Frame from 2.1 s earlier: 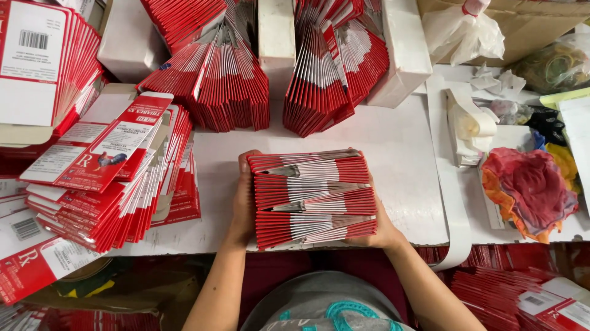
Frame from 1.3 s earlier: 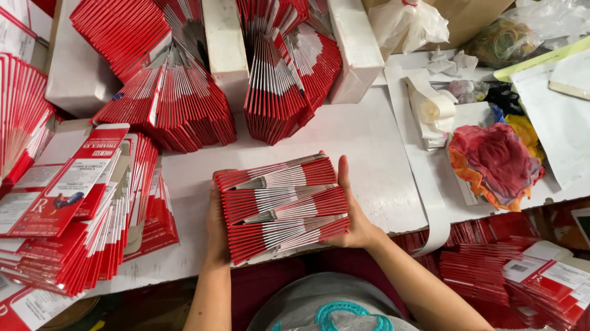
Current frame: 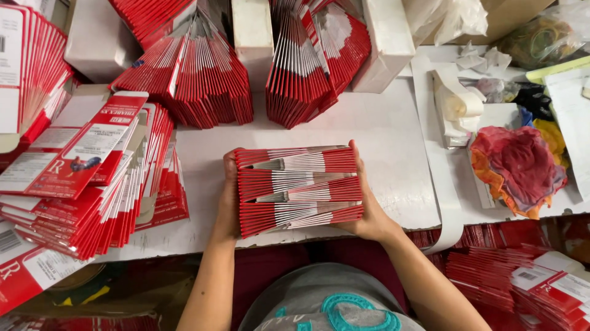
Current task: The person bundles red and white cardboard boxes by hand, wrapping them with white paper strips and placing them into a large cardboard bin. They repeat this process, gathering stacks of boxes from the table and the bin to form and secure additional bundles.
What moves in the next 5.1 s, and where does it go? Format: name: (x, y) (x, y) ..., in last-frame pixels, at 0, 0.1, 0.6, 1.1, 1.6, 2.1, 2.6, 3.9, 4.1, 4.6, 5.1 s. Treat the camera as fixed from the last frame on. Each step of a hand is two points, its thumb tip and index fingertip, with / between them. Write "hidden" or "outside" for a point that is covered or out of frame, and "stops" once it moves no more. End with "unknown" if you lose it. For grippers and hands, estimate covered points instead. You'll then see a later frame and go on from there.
stack of flat red and white boxes: (299, 188) (300, 189) (299, 192) (302, 194) (300, 184) (289, 179) (296, 179) (337, 200) (341, 210) (327, 207) (297, 208)
left hand: (226, 166)/(253, 156) (228, 181)/(247, 156) (227, 204)/(241, 169) (238, 205)/(234, 153) (298, 206)/(315, 151) (297, 203)/(306, 148) (313, 199)/(320, 150) (342, 231)/(314, 182) (350, 237)/(328, 197) (336, 237)/(328, 180) (304, 222)/(312, 174)
right hand: (324, 226)/(354, 149) (325, 225)/(355, 148) (323, 241)/(351, 154) (328, 228)/(360, 149) (326, 213)/(339, 151) (347, 199)/(332, 131) (354, 163)/(345, 145) (443, 198)/(364, 138) (426, 186)/(359, 153) (393, 179)/(356, 164) (372, 221)/(370, 207)

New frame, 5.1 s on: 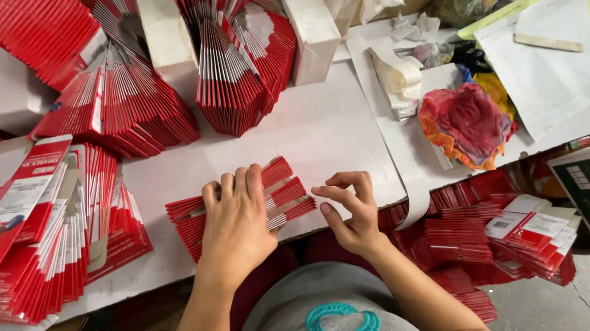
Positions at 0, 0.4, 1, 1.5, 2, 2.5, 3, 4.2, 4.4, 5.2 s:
left hand: (258, 220)/(253, 171) (263, 223)/(253, 171) (274, 228)/(256, 167) (267, 228)/(255, 167) (268, 228)/(256, 168) (269, 232)/(257, 171) (271, 234)/(257, 171) stops
right hand: (325, 203)/(319, 189) (325, 203)/(313, 193) (323, 200)/(311, 190) (324, 193)/(310, 189) (326, 190)/(308, 186) (326, 186)/(308, 183) (326, 184)/(305, 180) (322, 180)/(299, 174) (322, 180)/(299, 173) (321, 178)/(299, 169)

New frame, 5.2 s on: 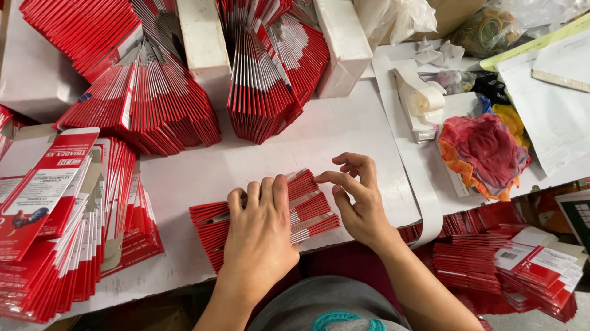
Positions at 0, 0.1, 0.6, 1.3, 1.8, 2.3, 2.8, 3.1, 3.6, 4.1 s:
stack of flat red and white boxes: (265, 217) (265, 217) (264, 217) (269, 210) (264, 215) (273, 195) (276, 176) (292, 178) (264, 207) (258, 203)
left hand: (288, 241)/(280, 176) (289, 241)/(280, 175) (290, 240)/(280, 177) (294, 232)/(284, 174) (300, 235)/(279, 171) (295, 234)/(241, 166) (300, 212)/(250, 163) (292, 212)/(262, 159) (269, 226)/(287, 177) (272, 221)/(292, 169)
right hand: (339, 188)/(319, 178) (339, 189)/(319, 177) (338, 188)/(317, 175) (318, 253)/(312, 164) (292, 268)/(306, 155) (279, 280)/(251, 143) (248, 258)/(228, 132) (248, 274)/(224, 152) (295, 248)/(297, 171) (307, 235)/(321, 151)

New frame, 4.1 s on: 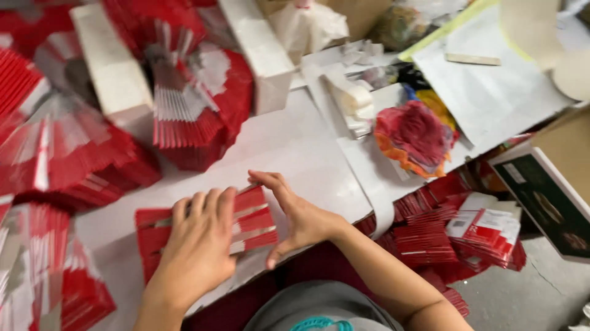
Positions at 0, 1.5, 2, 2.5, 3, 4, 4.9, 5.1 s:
stack of flat red and white boxes: (208, 232) (208, 231) (205, 233) (205, 224) (218, 221) (206, 225) (216, 224) (216, 223)
white paper strip: (353, 154) (304, 190) (299, 186) (313, 178) (296, 192) stops
left hand: (228, 247)/(237, 189) (225, 242)/(230, 186) (217, 253)/(227, 190) (221, 237)/(227, 182) (244, 246)/(231, 184) (228, 249)/(221, 185) (207, 276)/(142, 211) (207, 266)/(142, 219)
right hand: (267, 252)/(263, 165) (286, 150)/(292, 130) (281, 124)/(287, 102) (281, 115)/(289, 91) (252, 256)/(261, 166) (259, 259)/(246, 166) (256, 253)/(253, 168) (255, 249)/(256, 165)

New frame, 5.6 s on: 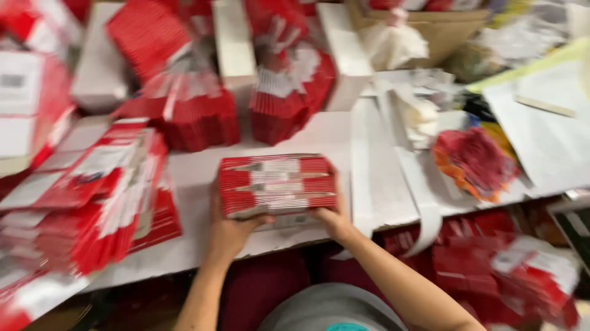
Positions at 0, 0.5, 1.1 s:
left hand: (274, 210)/(231, 164) (268, 223)/(218, 162) (267, 228)/(216, 161)
right hand: (313, 207)/(324, 155) (312, 207)/(321, 148) (310, 207)/(314, 146)

